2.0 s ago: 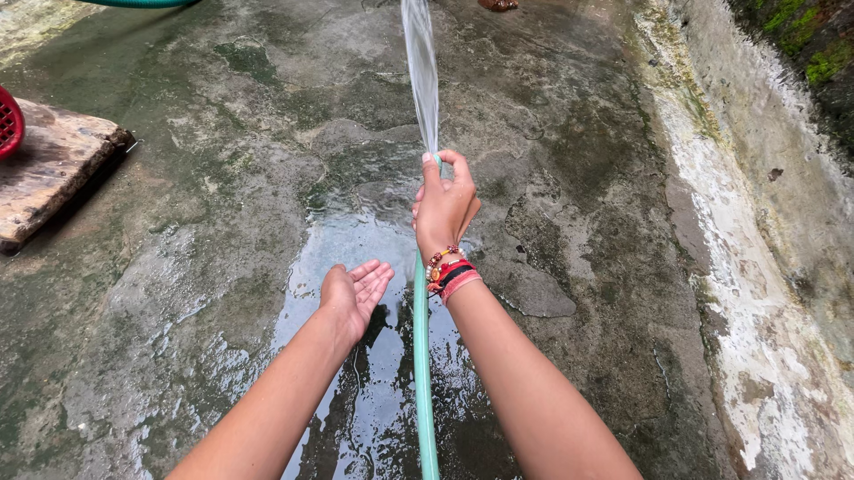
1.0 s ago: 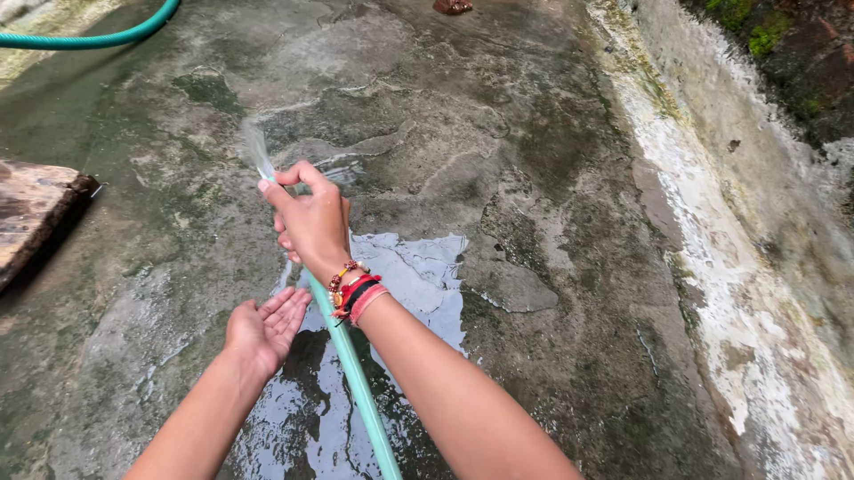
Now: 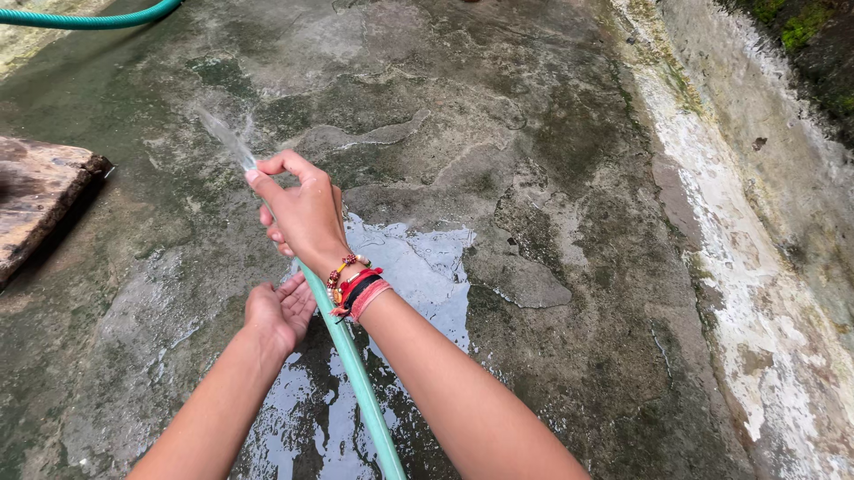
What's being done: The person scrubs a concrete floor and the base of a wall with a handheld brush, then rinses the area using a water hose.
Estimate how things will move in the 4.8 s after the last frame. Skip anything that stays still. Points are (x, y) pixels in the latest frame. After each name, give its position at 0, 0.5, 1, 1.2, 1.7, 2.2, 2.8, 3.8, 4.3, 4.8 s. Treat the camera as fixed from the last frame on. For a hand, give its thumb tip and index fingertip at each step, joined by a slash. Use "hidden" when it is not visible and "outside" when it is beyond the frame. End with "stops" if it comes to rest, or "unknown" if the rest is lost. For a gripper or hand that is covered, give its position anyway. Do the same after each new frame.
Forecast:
light green water hose: (339, 333) (348, 336) (346, 336) (352, 332) (372, 331) (376, 331) (368, 332) (370, 330) (388, 268) (381, 263)
right hand: (252, 175)/(252, 175) (290, 177)/(292, 166) (296, 173)/(302, 170) (311, 165)/(315, 166) (343, 163)/(345, 167) (342, 165)/(344, 166) (321, 166)/(322, 170) (338, 165)/(347, 169) (334, 39)/(337, 48) (348, 44)/(360, 55)

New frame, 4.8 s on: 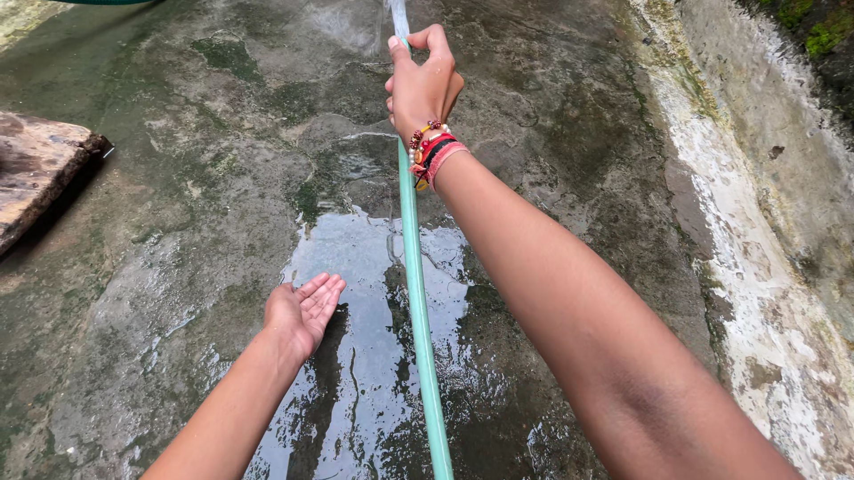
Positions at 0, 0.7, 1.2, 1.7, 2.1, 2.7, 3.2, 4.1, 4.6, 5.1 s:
light green water hose: (414, 267) (424, 275) (531, 419) (626, 434) (683, 393) (796, 337) (837, 328) (705, 319) (662, 321) (612, 310)
left hand: (288, 285)/(328, 276) (284, 287)/(326, 277) (381, 274)/(402, 268) (524, 292)/(538, 290) (554, 230)/(558, 238) (636, 113)/(638, 123) (614, 204)/(628, 215) (532, 148)/(546, 163) (577, 189)/(594, 204) (479, 220)/(495, 219)
right hand: (396, 38)/(407, 50) (411, 53)/(422, 64) (486, 296)/(491, 303) (601, 383)/(604, 384) (674, 352)/(673, 352) (796, 277)/(797, 278) (818, 276)/(820, 287) (704, 232)/(701, 236) (671, 247)/(669, 251) (593, 225)/(594, 229)

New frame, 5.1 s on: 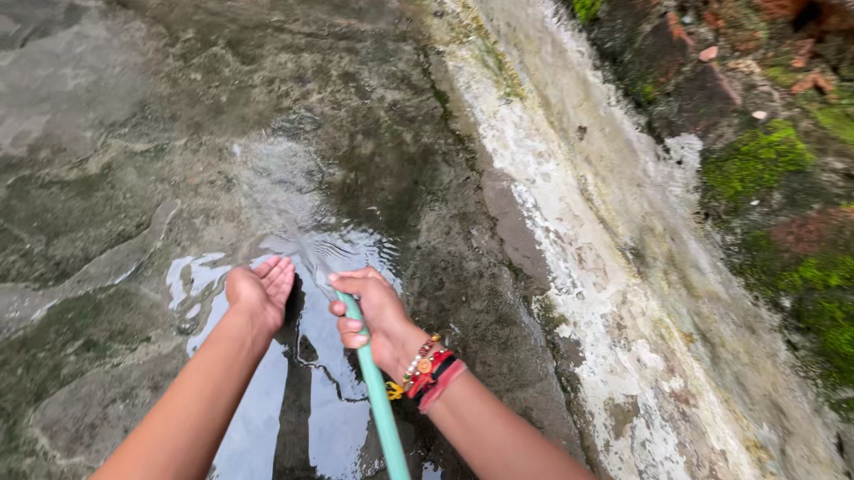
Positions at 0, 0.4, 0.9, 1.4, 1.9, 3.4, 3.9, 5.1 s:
light green water hose: (374, 384) (314, 417) (189, 391) (164, 351) (260, 332) (378, 98) (185, 48) (636, 285)
left hand: (251, 268)/(279, 256) (161, 319)/(192, 296) (41, 340)/(83, 310) (13, 332)/(63, 300) (119, 267)/(164, 248) (75, 24)/(110, 31) (88, 16)/(126, 24) (283, 68)/(303, 83)
right hand: (332, 279)/(344, 277) (244, 319)/(261, 315) (76, 265)/(96, 267) (80, 176)/(98, 173) (222, 146)/(235, 151) outside outside (321, 86)/(328, 69)

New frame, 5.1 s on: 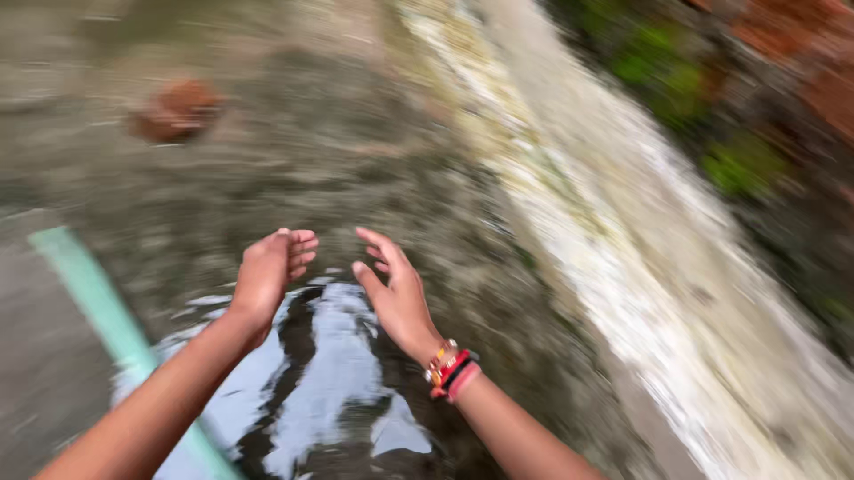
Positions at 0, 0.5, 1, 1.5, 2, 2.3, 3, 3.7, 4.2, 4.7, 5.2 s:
grey and red oval scrub brush: hidden outside outside outside outside (363, 325) outside outside outside hidden hidden
left hand: (285, 233)/(314, 239) (672, 477)/(683, 443) (601, 442)/(621, 419) (595, 422)/(609, 396) (449, 329)/(463, 306) (142, 273)/(161, 251) outside outside unknown
right hand: (360, 270)/(362, 235) outside outside outside outside (397, 292)/(381, 323) outside outside outside unknown

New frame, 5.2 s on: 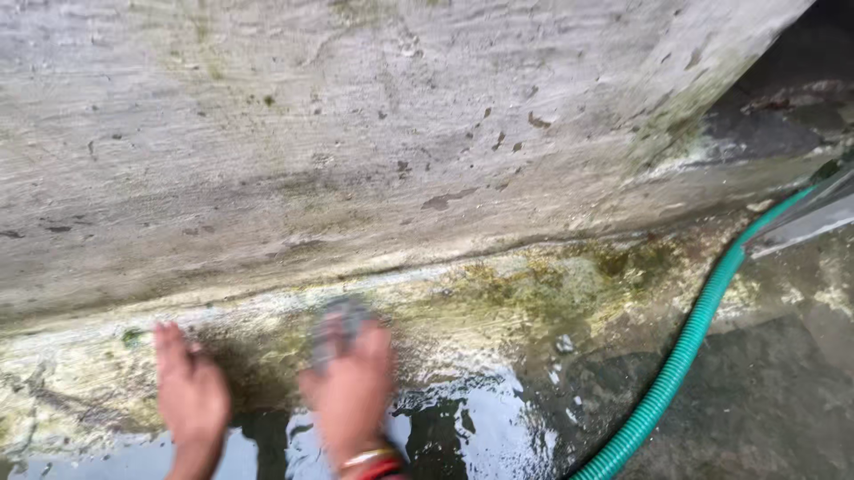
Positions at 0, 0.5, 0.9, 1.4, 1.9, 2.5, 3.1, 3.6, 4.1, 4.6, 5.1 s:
grey and red oval scrub brush: (342, 333) (363, 324) (598, 318) (452, 322) (316, 354) (405, 338) (169, 362) (581, 307) (446, 311) (251, 364) (420, 305)
left hand: (197, 355)/(170, 328) (174, 352)/(143, 339) (175, 340)/(149, 327) (188, 330)/(166, 321) (189, 334)/(170, 319) (166, 360)/(163, 349) (30, 415)/(41, 409) (156, 369)/(161, 362) (152, 347)/(158, 333) (133, 354)/(140, 355) (155, 375)/(158, 371)
right hand: (325, 366)/(364, 311) (337, 340)/(359, 305) (535, 318)/(567, 301) (442, 358)/(444, 318) (333, 397)/(333, 355) (385, 377)/(403, 330) (174, 407)/(161, 374) (532, 312)/(585, 309) (426, 347)/(437, 317) (274, 382)/(291, 344) (412, 343)/(421, 317)

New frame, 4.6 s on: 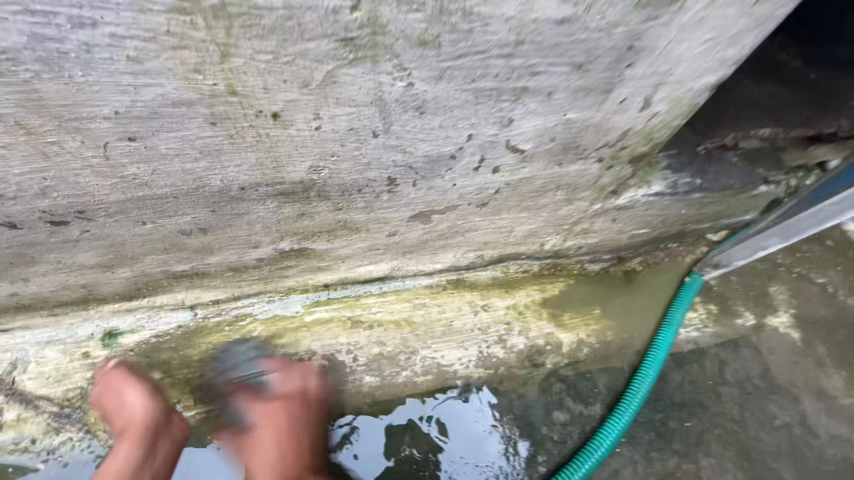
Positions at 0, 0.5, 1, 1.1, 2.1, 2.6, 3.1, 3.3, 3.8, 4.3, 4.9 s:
grey and red oval scrub brush: (240, 376) (409, 314) (362, 384) (319, 439) (376, 461) (351, 466) outside (448, 439) (330, 479) (345, 439) (342, 458)
left hand: (115, 369)/(123, 370) (139, 390)/(142, 385) (232, 333)/(215, 315) (236, 332)/(217, 311) (258, 349)/(248, 327) (268, 352)/(260, 332) (278, 368)/(275, 348) (282, 354)/(277, 335) (271, 340)/(267, 319) (237, 356)/(237, 337) (270, 366)/(272, 348)
right hand: (263, 394)/(281, 355) (401, 352)/(410, 325) (390, 423)/(405, 388) (360, 466)/(366, 424) outside/(390, 479) outside outside outside/(453, 456) outside (341, 468)/(372, 427) outside/(350, 455)

